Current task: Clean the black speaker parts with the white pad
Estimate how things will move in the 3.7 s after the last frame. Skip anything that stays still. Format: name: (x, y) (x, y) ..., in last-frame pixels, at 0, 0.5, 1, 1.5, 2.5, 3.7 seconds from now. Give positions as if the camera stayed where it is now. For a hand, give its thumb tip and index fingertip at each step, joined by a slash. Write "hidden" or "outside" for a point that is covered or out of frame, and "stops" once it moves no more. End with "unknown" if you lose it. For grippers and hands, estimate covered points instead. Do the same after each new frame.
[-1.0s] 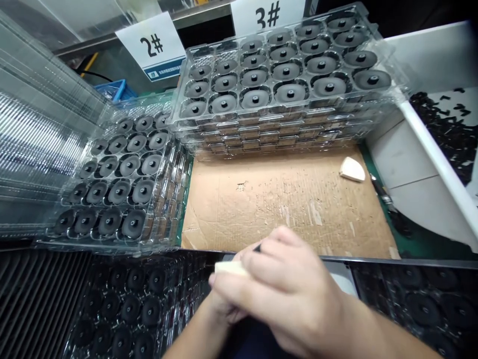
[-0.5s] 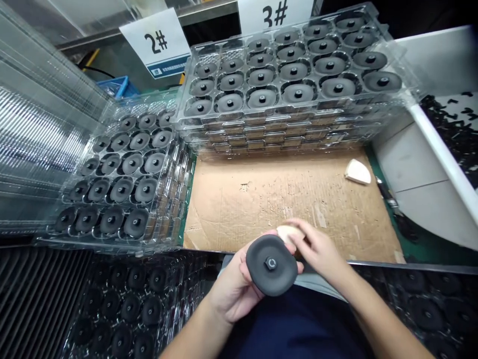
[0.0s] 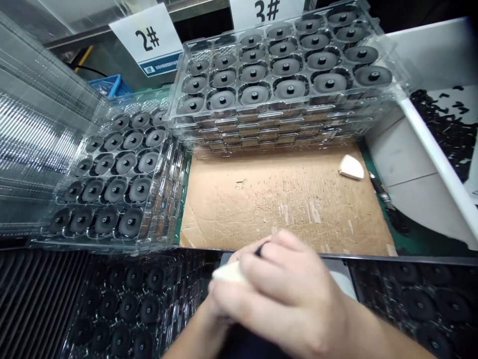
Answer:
white wedge-shaped pad: (229, 273) (278, 239) (242, 247) (246, 259) (269, 213) (269, 213)
black oval speaker part: (259, 250) (247, 242) (255, 270) (255, 264) (256, 251) (222, 208)
left hand: (258, 263)/(269, 243) (240, 258)/(244, 221) (251, 266)/(254, 232) unknown
right hand: (253, 265)/(236, 265) (280, 231)/(271, 227) (252, 261)/(232, 251) (268, 258)/(242, 259) (278, 226)/(274, 208) (266, 186)/(257, 188)

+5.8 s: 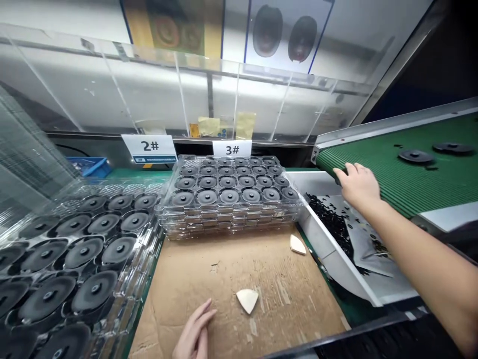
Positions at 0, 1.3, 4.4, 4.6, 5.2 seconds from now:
white wedge-shaped pad: (247, 299) (247, 299) (247, 299) (247, 299) (240, 312)
black oval speaker part: hidden (305, 354) outside outside (214, 356)
right hand: (328, 176)/(332, 168) outside/(273, 344) (298, 350)/outside outside (237, 312)/(235, 303)

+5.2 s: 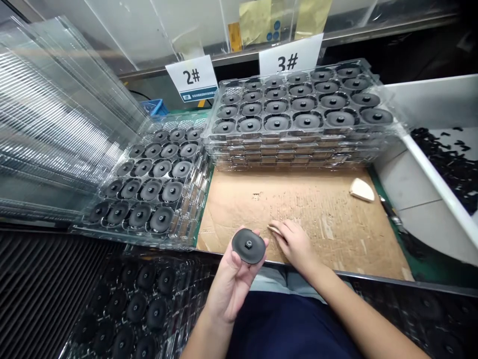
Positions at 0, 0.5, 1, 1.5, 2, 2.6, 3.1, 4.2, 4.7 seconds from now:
white wedge-shaped pad: (275, 229) (271, 272) (307, 272) (293, 231) (289, 238) (292, 232) stops
black oval speaker part: (248, 245) (259, 257) (281, 268) (285, 284) (291, 301) (301, 310) (300, 309) (292, 301) (291, 312)
left hand: (234, 249)/(244, 230) (268, 259)/(262, 233) (281, 287)/(278, 241) (273, 286)/(295, 255) (258, 253)/(324, 281) (276, 257)/(327, 306) (284, 255)/(339, 317) (271, 252)/(325, 295) (270, 262)/(326, 305)
right hand: (271, 229)/(271, 223) (262, 267)/(248, 266) (314, 275)/(296, 260) (295, 230)/(286, 225) (291, 237)/(285, 231) (294, 236)/(289, 224) (293, 236)/(289, 223) (298, 232)/(293, 224) (299, 233)/(293, 225)

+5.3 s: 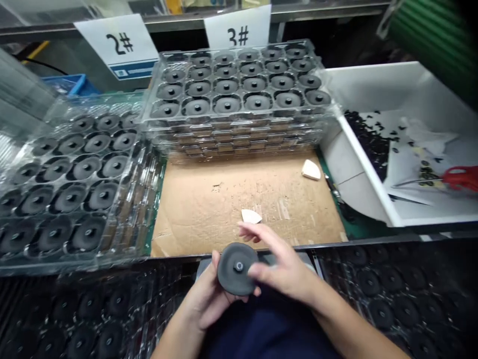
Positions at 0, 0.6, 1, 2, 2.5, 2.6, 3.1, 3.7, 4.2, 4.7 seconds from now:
white wedge-shaped pad: (251, 216) (251, 216) (251, 216) (251, 216) (251, 216) (251, 216) (251, 216) (249, 220) (243, 243) (211, 241)
black oval speaker part: (238, 268) (360, 237) (378, 232) hidden hidden hidden hidden hidden hidden hidden
black oval speaker part: hidden outside outside (366, 178) (274, 255) (265, 262) (244, 267) (223, 254) (219, 253) (236, 258)
left hand: (221, 252)/(251, 257) (225, 233)/(234, 224) (209, 228)/(212, 213) (208, 228)/(204, 209) (237, 264)/(248, 220) (239, 268)/(252, 228) (208, 267)/(235, 238) (200, 262)/(214, 237) (195, 260)/(210, 234) (228, 260)/(230, 236)
right hand: (245, 265)/(239, 227) (344, 236)/(359, 221) (375, 225)/(390, 219) unknown

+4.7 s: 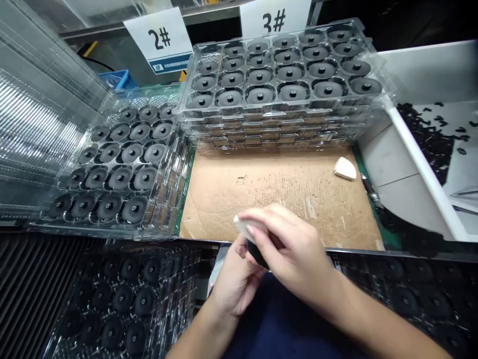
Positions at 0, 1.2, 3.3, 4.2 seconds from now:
white wedge-shaped pad: (245, 228) (252, 248) (270, 214) (240, 238)
black oval speaker part: (261, 249) (274, 280) (261, 265) (252, 250)
left hand: (259, 248)/(258, 227) (253, 266)/(266, 241) (244, 265)/(267, 235) (251, 259)/(255, 226)
right hand: (259, 243)/(242, 237) (273, 248)/(252, 252) (276, 224)/(260, 220) (261, 254)/(240, 242)

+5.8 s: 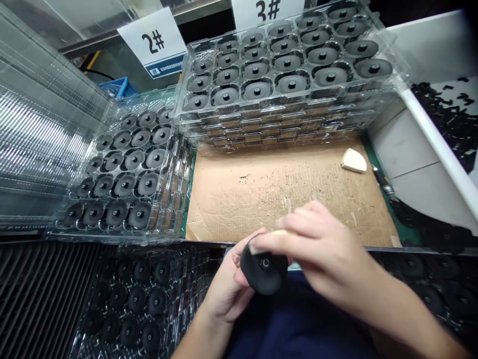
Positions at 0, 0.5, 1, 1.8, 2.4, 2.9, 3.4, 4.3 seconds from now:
white wedge-shaped pad: (269, 239) (225, 281) (272, 208) (228, 238) (281, 219) (265, 225) (262, 266) (249, 254)
black oval speaker part: hidden hidden (243, 247) (245, 251) (246, 254) (258, 253) (245, 246) (247, 243)
right hand: (274, 248)/(248, 257) (251, 283)/(231, 281) (278, 212)/(261, 205) (252, 246)/(233, 234) (285, 218)/(273, 210) (289, 242)/(266, 226) (274, 268)/(250, 247) (252, 254)/(232, 247)

